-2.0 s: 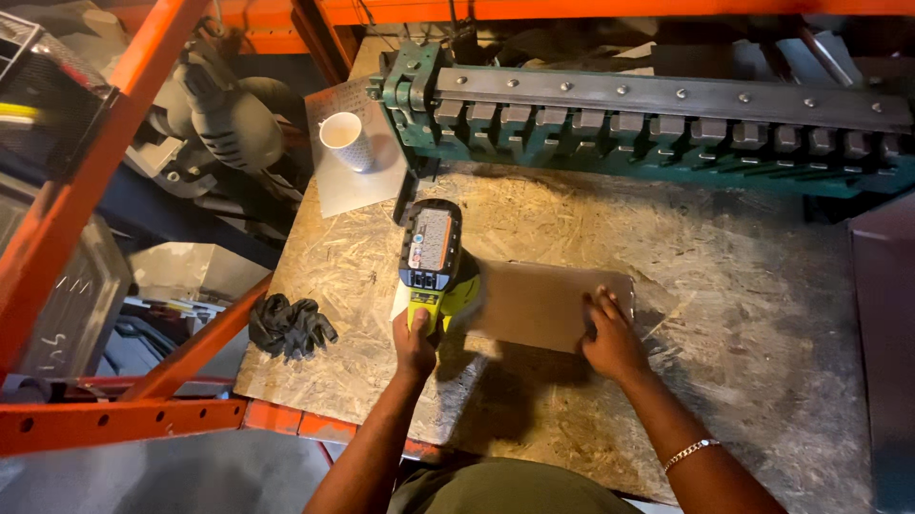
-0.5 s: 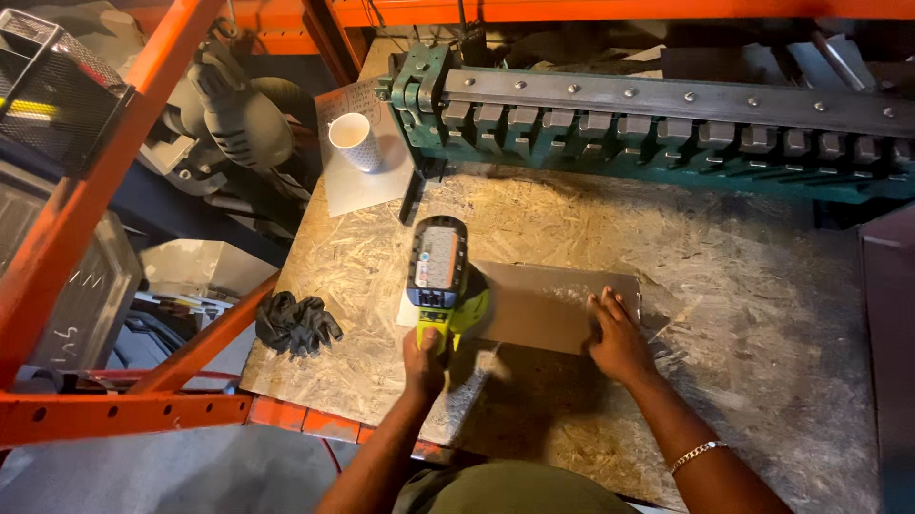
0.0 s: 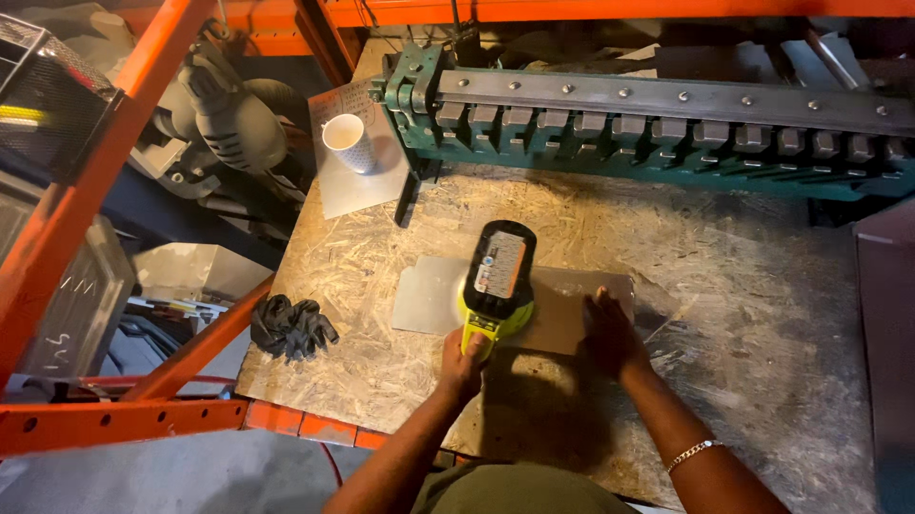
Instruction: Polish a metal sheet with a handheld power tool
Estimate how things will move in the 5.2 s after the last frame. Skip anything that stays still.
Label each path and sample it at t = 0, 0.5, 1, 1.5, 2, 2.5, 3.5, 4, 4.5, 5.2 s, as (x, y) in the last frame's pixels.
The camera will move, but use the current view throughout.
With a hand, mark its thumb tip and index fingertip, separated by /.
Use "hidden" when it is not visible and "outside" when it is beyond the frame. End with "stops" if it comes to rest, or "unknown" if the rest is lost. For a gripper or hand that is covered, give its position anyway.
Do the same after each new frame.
yellow-green and black cordless polisher: (496, 287) (482, 287) (475, 288) (449, 276) (414, 285) (411, 298) (442, 296) (500, 293) (527, 290) (558, 284)
left hand: (481, 331)/(489, 348) (466, 334)/(475, 350) (457, 336)/(466, 352) (438, 319)/(452, 333) (404, 324)/(425, 337) (398, 343)/(420, 351) (429, 342)/(444, 354) (479, 339)/(485, 354) (513, 338)/(516, 354) (545, 332)/(539, 351)
right hand: (582, 342)/(585, 296) (592, 335)/(588, 299) (589, 345)/(586, 303) (583, 346)/(586, 297) (568, 336)/(585, 295) (568, 345)/(587, 289) (568, 345)/(591, 289) (569, 338)/(589, 286) (570, 356)/(595, 287) (576, 359)/(592, 281)

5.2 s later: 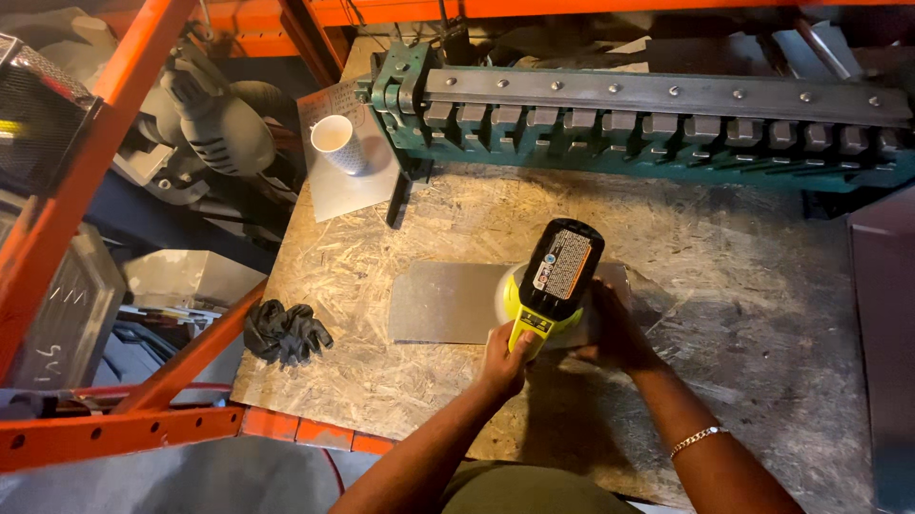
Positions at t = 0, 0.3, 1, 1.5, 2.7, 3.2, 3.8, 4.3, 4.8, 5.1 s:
yellow-green and black cordless polisher: (552, 286) (558, 281) (557, 277) (559, 276) (566, 255) (570, 273) (588, 271) (583, 270) (532, 272) (513, 278)
rectangular metal sheet: (509, 303) (509, 303) (510, 297) (526, 284) (551, 290) (559, 312) stops
left hand: (539, 334)/(534, 353) (547, 331)/(543, 350) (546, 326)/(545, 346) (550, 317)/(555, 342) (516, 365)/(507, 356) (490, 356)/(459, 310) (475, 331)/(457, 286) (446, 334)/(452, 291) (446, 338)/(443, 288) (450, 340)/(444, 288)
right hand: (572, 359)/(587, 280) (565, 362)/(587, 274) (594, 316)/(596, 278) (554, 296)/(542, 322) (585, 296)/(585, 302) (588, 307)/(589, 315) (566, 342)/(578, 327) (570, 330)/(585, 339) (519, 333)/(534, 330) (507, 342)/(518, 336)

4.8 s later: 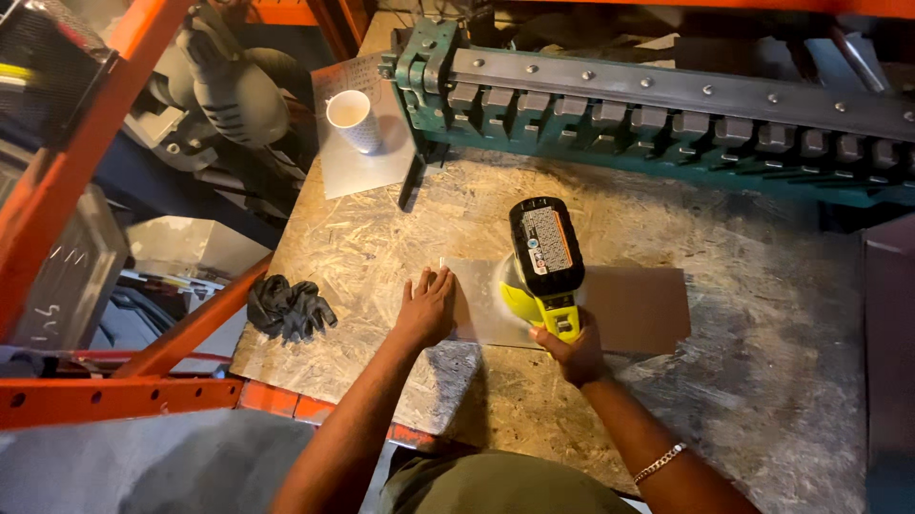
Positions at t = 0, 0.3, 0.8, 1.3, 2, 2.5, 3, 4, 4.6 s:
yellow-green and black cordless polisher: (543, 267) (524, 271) (531, 269) (521, 270) (526, 269) (522, 265) (534, 261) (533, 263) (507, 256)
left hand: (449, 327)/(449, 276) (453, 329)/(451, 276) (452, 328)/(449, 276) (455, 328)/(451, 276) (447, 308)/(453, 265) (449, 315)/(453, 268) (466, 318)/(468, 278) (505, 328)/(478, 268) (510, 288)/(512, 278)
right hand: (526, 327)/(541, 325) (513, 336)/(525, 330) (515, 328)/(528, 325) (512, 337)/(519, 327) (516, 336)/(529, 331) (518, 334)/(522, 322) (523, 333)/(531, 319) (526, 332)/(534, 321) (501, 332)/(514, 327)

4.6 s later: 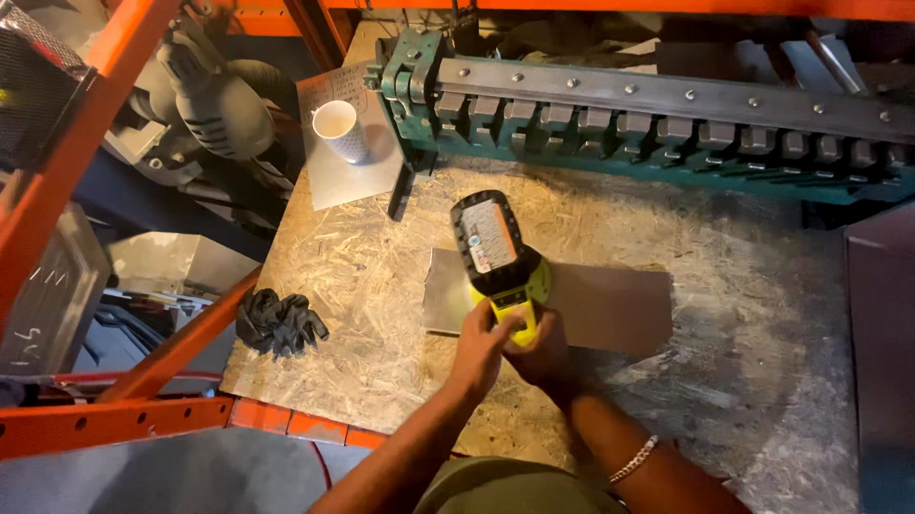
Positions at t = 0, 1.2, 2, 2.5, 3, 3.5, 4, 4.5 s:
yellow-green and black cordless polisher: (499, 261) (504, 262) (503, 273) (479, 267) (449, 271) (473, 250) (456, 253) (424, 276)
left hand: (504, 294)/(505, 283) (509, 328)/(505, 302) (500, 329)/(490, 310) (480, 320)/(468, 322) (466, 322)/(459, 326) (481, 302)/(474, 305) (454, 311)/(461, 309) (420, 327)/(437, 334)
right hand: (496, 338)/(509, 332) (587, 330)/(617, 279) stops

